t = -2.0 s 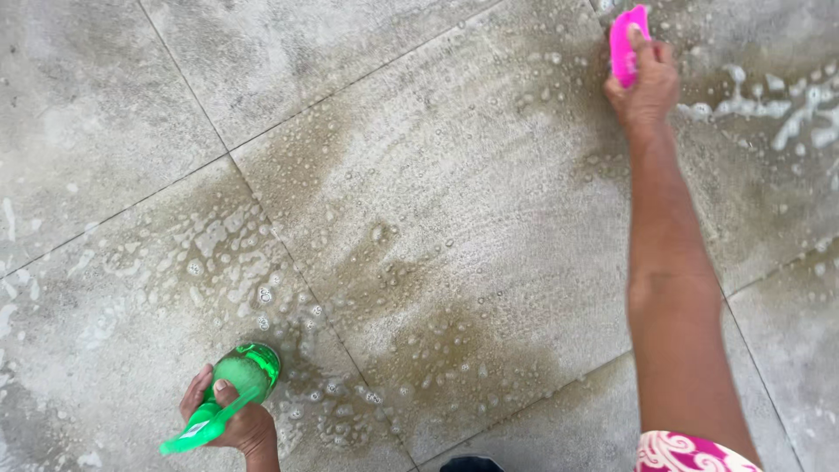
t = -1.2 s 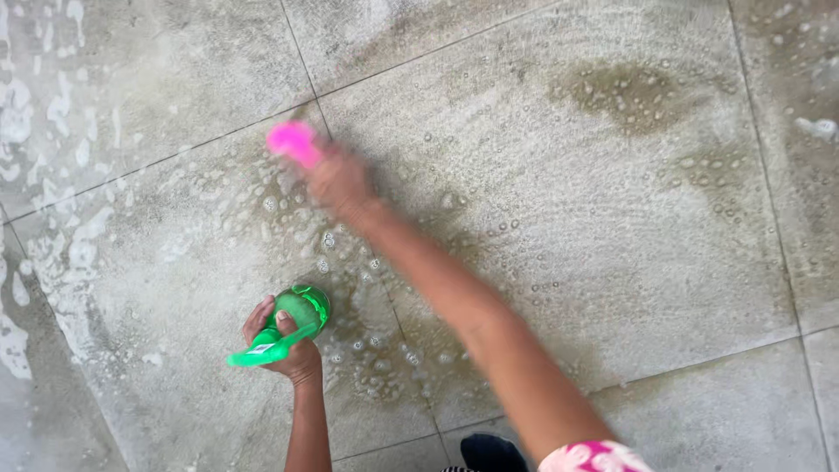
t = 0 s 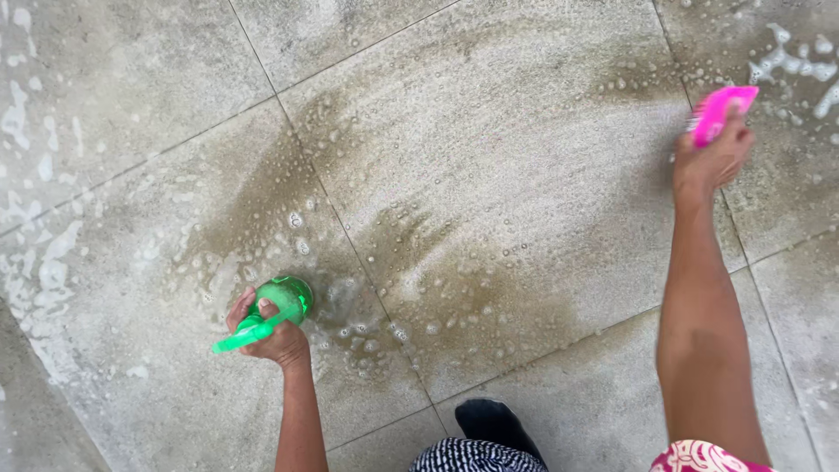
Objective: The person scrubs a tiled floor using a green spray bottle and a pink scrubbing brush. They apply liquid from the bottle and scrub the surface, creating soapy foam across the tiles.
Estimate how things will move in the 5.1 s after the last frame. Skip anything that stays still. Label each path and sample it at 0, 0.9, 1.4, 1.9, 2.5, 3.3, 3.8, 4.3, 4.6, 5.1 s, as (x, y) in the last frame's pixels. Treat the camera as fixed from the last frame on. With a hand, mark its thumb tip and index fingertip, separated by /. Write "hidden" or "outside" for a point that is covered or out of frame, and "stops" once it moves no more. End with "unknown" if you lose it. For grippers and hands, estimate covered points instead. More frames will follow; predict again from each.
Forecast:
green spray bottle: (273, 309) (273, 302) (276, 319) (276, 302) (207, 379) (185, 392) (185, 399) (188, 393) (184, 386) (324, 255)
pink scrubbing brush: (720, 113) (649, 26) (391, 54) (531, 46) (461, 169) (317, 182) (204, 174) outside (283, 145) (398, 212)
left hand: (261, 295)/(250, 295) (263, 295)/(251, 295) (268, 302)/(261, 301) (265, 293)/(254, 289) (194, 372)/(182, 372) (162, 391)/(160, 392) (164, 396)/(162, 396) (164, 395)/(160, 395) (155, 391)/(152, 394) (324, 237)/(314, 233)
right hand: (730, 103)/(709, 110) (652, 36)/(656, 32) (395, 58)/(391, 50) (537, 57)/(526, 46) (467, 181)/(478, 163) (334, 204)/(308, 187) (210, 202)/(218, 173) outside (309, 169)/(280, 140) (417, 212)/(399, 192)

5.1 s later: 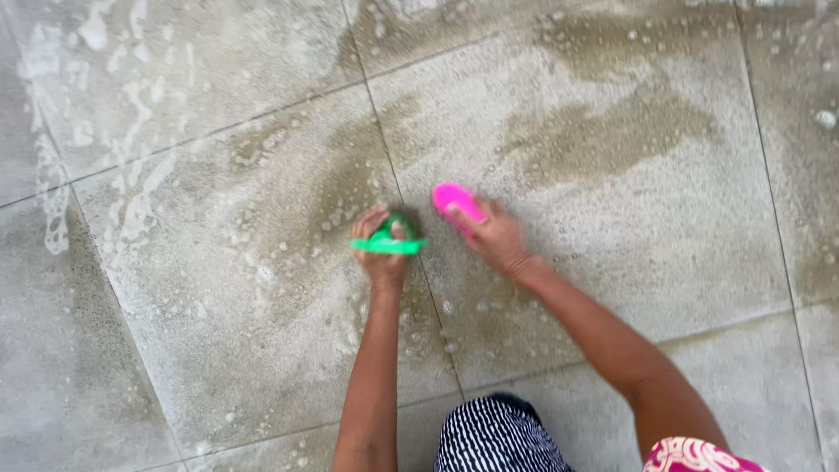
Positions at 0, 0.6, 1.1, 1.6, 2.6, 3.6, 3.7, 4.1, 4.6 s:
green spray bottle: (392, 236) (408, 222) (409, 221) (409, 215) (423, 187) stops
pink scrubbing brush: (458, 207) (574, 123) (447, 55) (582, 8) (791, 70) (518, 48) (678, 5) (394, 100) (554, 38)
left hand: (394, 220)/(386, 215) (410, 207)/(399, 202) (412, 210)/(402, 204) (411, 207)/(400, 202) (427, 178)/(414, 173) stops
right hand: (475, 210)/(463, 189) (577, 147)/(585, 129) (469, 65)/(466, 40) (589, 35)/(601, 21) (785, 57)/(755, 57) (523, 73)/(527, 68) outside (408, 122)/(390, 92) (560, 58)/(590, 26)

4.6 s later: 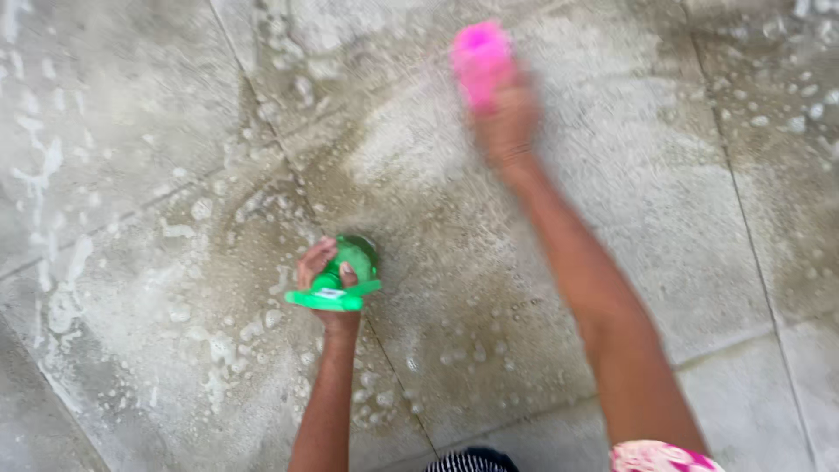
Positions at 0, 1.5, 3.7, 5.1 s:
green spray bottle: (345, 269) (280, 338) (285, 352) (267, 394)
pink scrubbing brush: (482, 64) (632, 288) (612, 269) (400, 91)
left hand: (347, 258)/(333, 250) (270, 334)/(260, 325) (272, 335)/(265, 331) (266, 381)/(261, 377)
right hand: (493, 85)/(520, 48) (622, 303)/(635, 289) (611, 278)/(637, 257) (404, 110)/(411, 99)

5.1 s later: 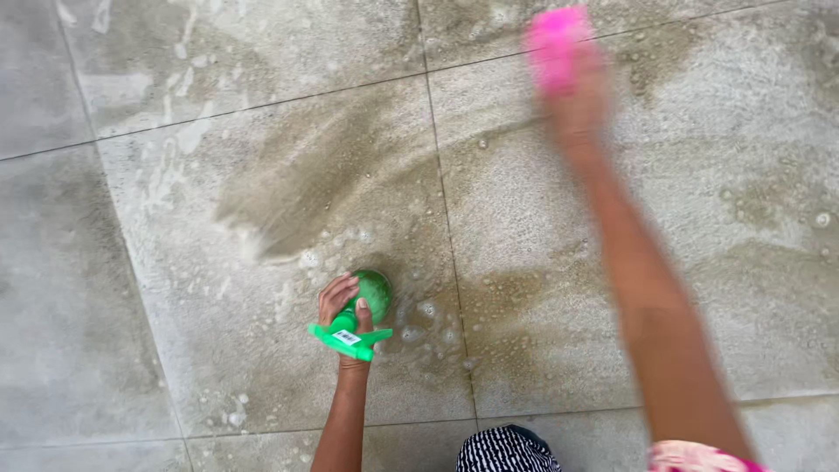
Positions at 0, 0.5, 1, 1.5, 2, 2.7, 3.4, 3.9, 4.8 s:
green spray bottle: (361, 308) (393, 268) (390, 272) (390, 261) (394, 262) (397, 251) (396, 242) (395, 247) (399, 230)
pink scrubbing brush: (557, 47) (420, 175) (609, 42) (733, 7) outside outside outside outside outside
left hand: (363, 295)/(357, 292) (395, 254)/(385, 250) (394, 256)/(385, 249) (392, 253)/(383, 247) (391, 254)/(382, 249) (398, 242)/(388, 237) (400, 235)/(392, 230) (399, 242)/(387, 237) (405, 221)/(395, 217)
right hand: (561, 66)/(560, 60) (453, 187)/(449, 163) (616, 58)/(632, 42) (706, 8)/(700, 4) outside outside outside outside outside

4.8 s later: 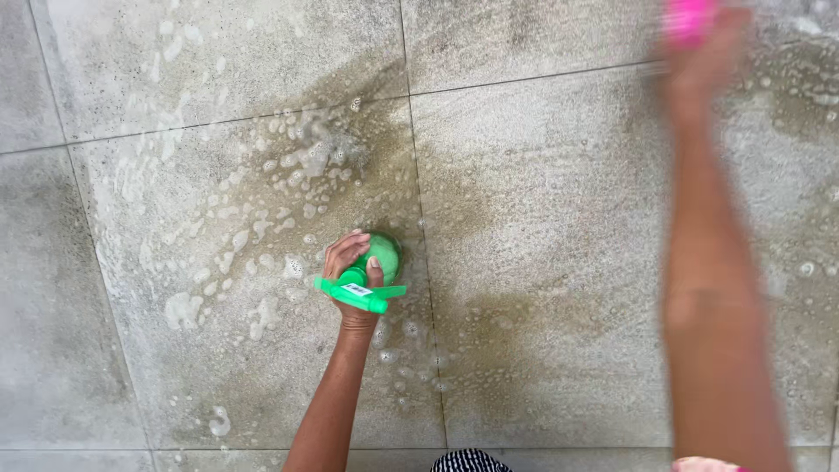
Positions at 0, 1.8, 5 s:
green spray bottle: (368, 267) (357, 308) (327, 257)
pink scrubbing brush: (690, 18) (550, 269) (605, 67)
left hand: (376, 258)/(365, 253) (357, 295)/(349, 286) (329, 241)/(320, 236)
right hand: (747, 18)/(715, 5) (553, 290)/(569, 280) (603, 94)/(621, 75)

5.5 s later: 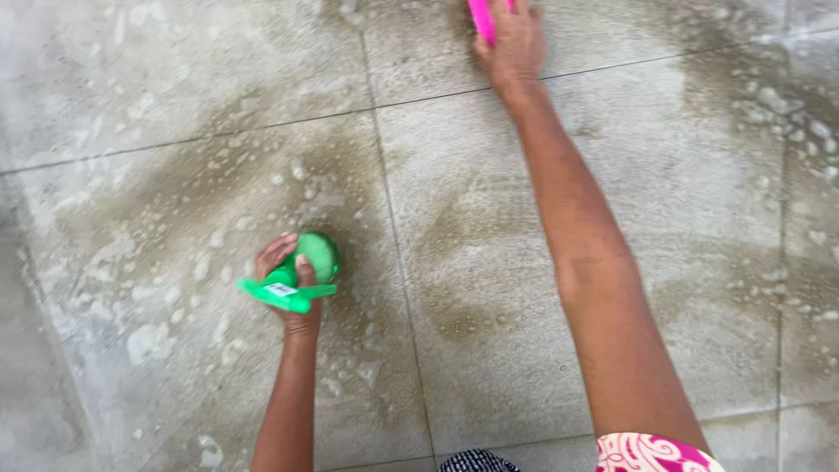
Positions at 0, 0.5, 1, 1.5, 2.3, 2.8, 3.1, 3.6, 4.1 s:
green spray bottle: (302, 267) (298, 271) (306, 258) (340, 318) (352, 322) (350, 325) (352, 325) (352, 329) (352, 316)
pink scrubbing brush: (486, 17) (634, 79) (780, 139) (735, 264) (747, 310) (812, 412) (607, 365) (757, 221) (819, 211)
left hand: (301, 255)/(291, 249) (297, 258)/(286, 251) (299, 248)/(288, 242) (339, 305)/(327, 296) (347, 314)/(336, 305) stops
right hand: (490, 43)/(505, 9) (642, 92)/(661, 69) (777, 144)/(772, 138) (698, 266)/(733, 253) (766, 336)/(748, 319) (837, 423)/(816, 414) (618, 376)/(628, 369) (722, 249)/(760, 226) (789, 245)/(824, 221)

